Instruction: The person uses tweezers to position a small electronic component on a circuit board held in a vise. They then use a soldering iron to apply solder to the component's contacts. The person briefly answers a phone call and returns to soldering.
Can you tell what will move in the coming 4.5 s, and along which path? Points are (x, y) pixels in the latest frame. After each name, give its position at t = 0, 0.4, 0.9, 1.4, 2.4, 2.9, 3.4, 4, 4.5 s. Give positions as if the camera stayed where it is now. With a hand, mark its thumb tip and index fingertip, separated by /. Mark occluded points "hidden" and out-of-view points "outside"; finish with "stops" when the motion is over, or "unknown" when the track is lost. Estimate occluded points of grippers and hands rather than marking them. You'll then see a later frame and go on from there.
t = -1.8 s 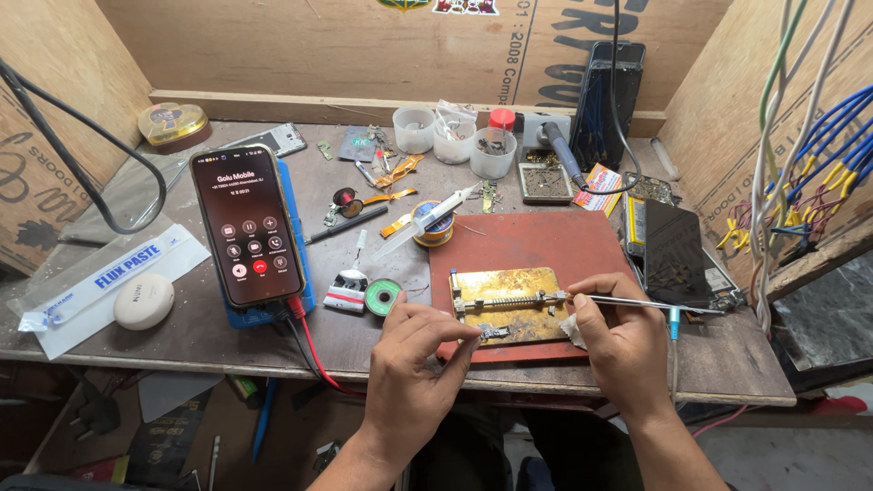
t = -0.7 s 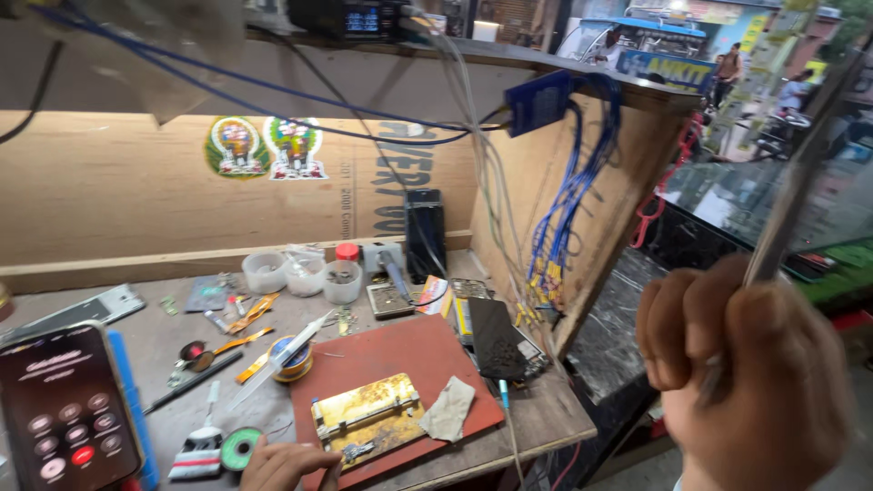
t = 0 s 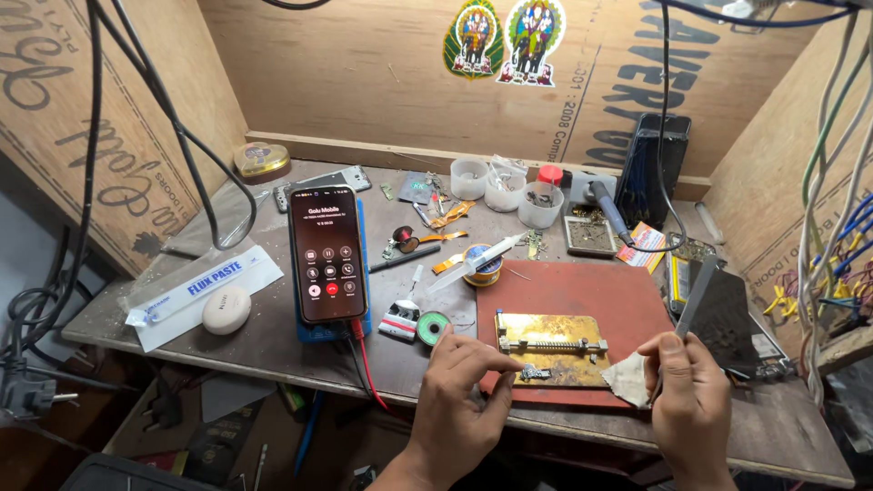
metal tweezers: (689, 311) (678, 314) (678, 316) (676, 317) (673, 317) (679, 312) (706, 318) (745, 326) (708, 346)
right hand: (670, 342)/(645, 359) (660, 344)/(635, 357) (659, 344)/(634, 357) (658, 344)/(633, 357) (656, 343)/(631, 356) (657, 348)/(633, 357) outside (688, 330)/(668, 320) (666, 328)/(649, 320)

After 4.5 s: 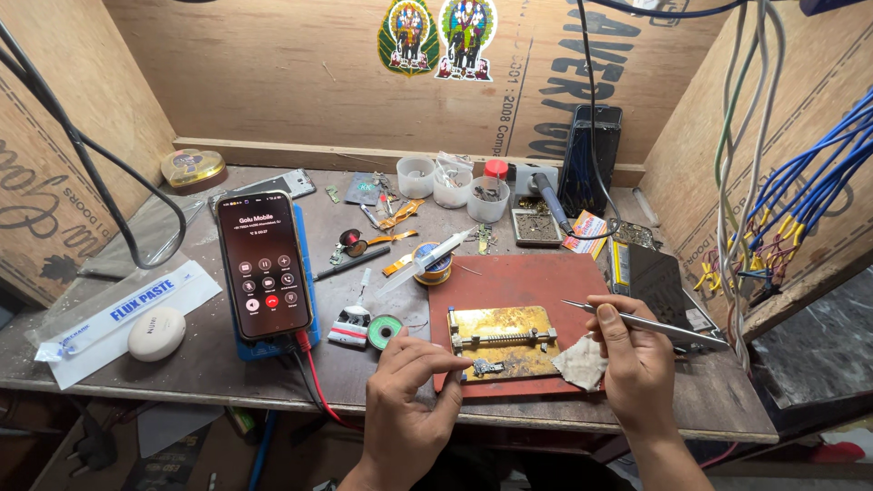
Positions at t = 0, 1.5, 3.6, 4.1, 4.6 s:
left hand: (458, 377)/(465, 364) (460, 378)/(467, 365) outside outside outside
right hand: (606, 310)/(591, 303) (604, 310)/(587, 306) outside unknown

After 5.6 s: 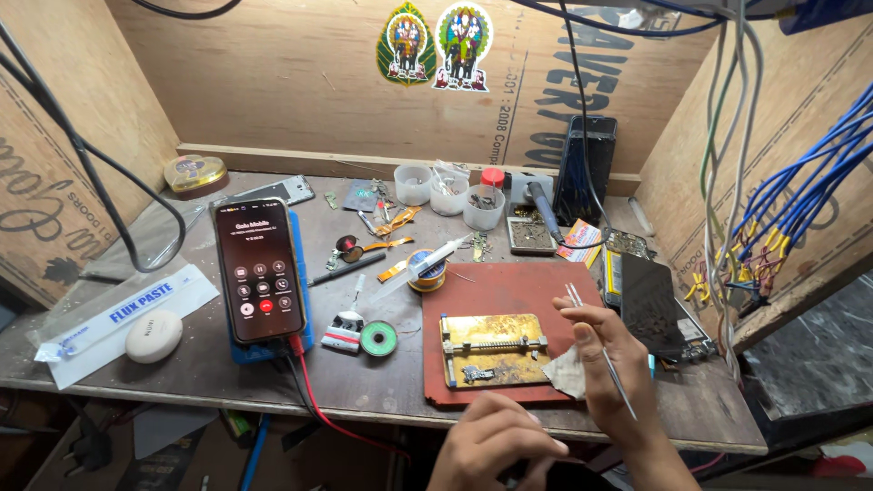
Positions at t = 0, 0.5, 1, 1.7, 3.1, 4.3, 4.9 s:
left hand: (550, 458)/(553, 448) (513, 423)/(505, 405) (508, 425)/(502, 403) (502, 436)/(502, 406) (516, 438)/(487, 431) (428, 357)/(411, 334) (430, 350)/(410, 331)

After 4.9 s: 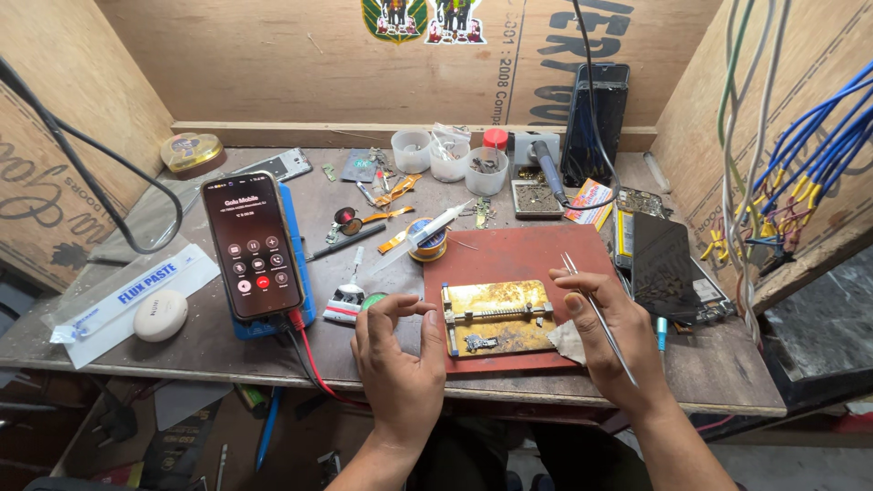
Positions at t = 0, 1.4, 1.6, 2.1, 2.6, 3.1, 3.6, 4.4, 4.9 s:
metal tweezers: (602, 321) (652, 326) (621, 342) (596, 378) (605, 380) (613, 364) (603, 368) (612, 397) (608, 394)
left hand: (433, 319)/(411, 300) (459, 353)/(451, 333) (469, 353)/(463, 335) (477, 370)/(476, 361) (485, 364)/(484, 357) (478, 351)/(478, 339) (499, 368)/(482, 370) (495, 375)/(496, 357) (494, 376)/(495, 358)
right hand: (571, 296)/(563, 282) (594, 311)/(583, 287) (569, 333)/(561, 315) (553, 363)/(555, 349) (559, 362)/(562, 343) (569, 352)/(571, 330) (567, 356)/(569, 333) (557, 389)/(555, 369) (552, 384)/(552, 366)

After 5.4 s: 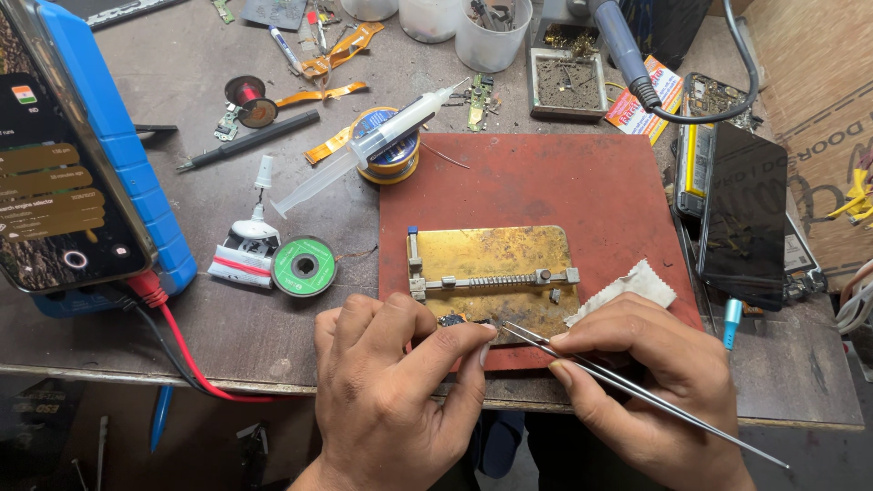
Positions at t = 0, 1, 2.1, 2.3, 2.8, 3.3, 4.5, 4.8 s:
metal tweezers: (641, 393) (642, 388) (614, 378) (614, 381) (615, 394) (613, 392) (545, 419) (550, 425)
left hand: (480, 354)/(484, 332) (481, 353)/(485, 332) (483, 340)/(486, 323) (483, 338)/(486, 322) (486, 340)/(486, 324) (491, 344)/(496, 317) (498, 377)/(508, 358) (499, 381)/(510, 357)
right hand: (560, 370)/(563, 340) (560, 362)/(563, 336) (548, 347)/(558, 329) (549, 349)/(561, 329) (552, 360)/(563, 336) (550, 361)/(561, 335) (501, 368)/(532, 360) (504, 392)/(535, 371)

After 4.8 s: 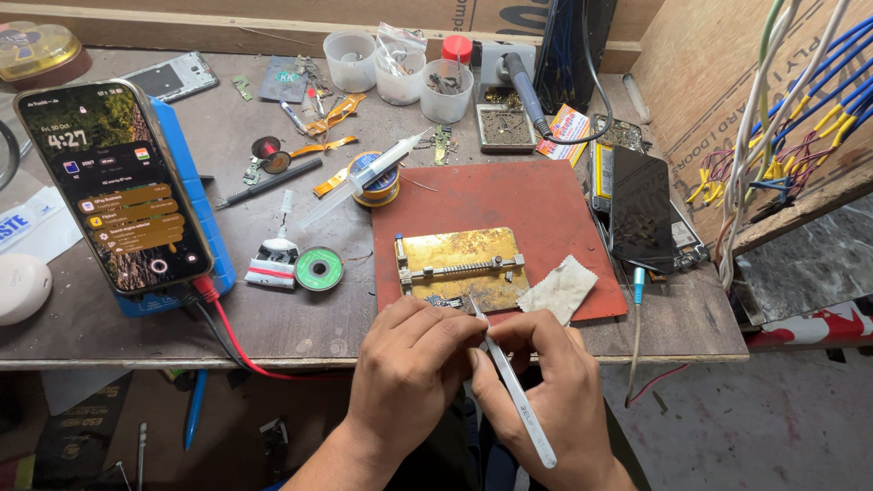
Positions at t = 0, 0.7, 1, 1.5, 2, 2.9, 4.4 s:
metal tweezers: (511, 379) (489, 385) (449, 373) (429, 358) (428, 350) (409, 335) (412, 342)
blue-grey soldering iron: (527, 91) (527, 91) (527, 91) (527, 91) (523, 86) (633, 349) (631, 333)
left hand: (470, 351)/(474, 327) (465, 356)/(470, 327) (462, 347)/(458, 330) (458, 329)/(446, 330) (458, 328)/(442, 328) stops
right hand: (475, 359)/(497, 340) (459, 368)/(484, 340) (466, 376)/(480, 336) (570, 227)/(558, 187) (490, 96)/(522, 59) (558, 320)/(567, 298) (549, 325)/(552, 308)

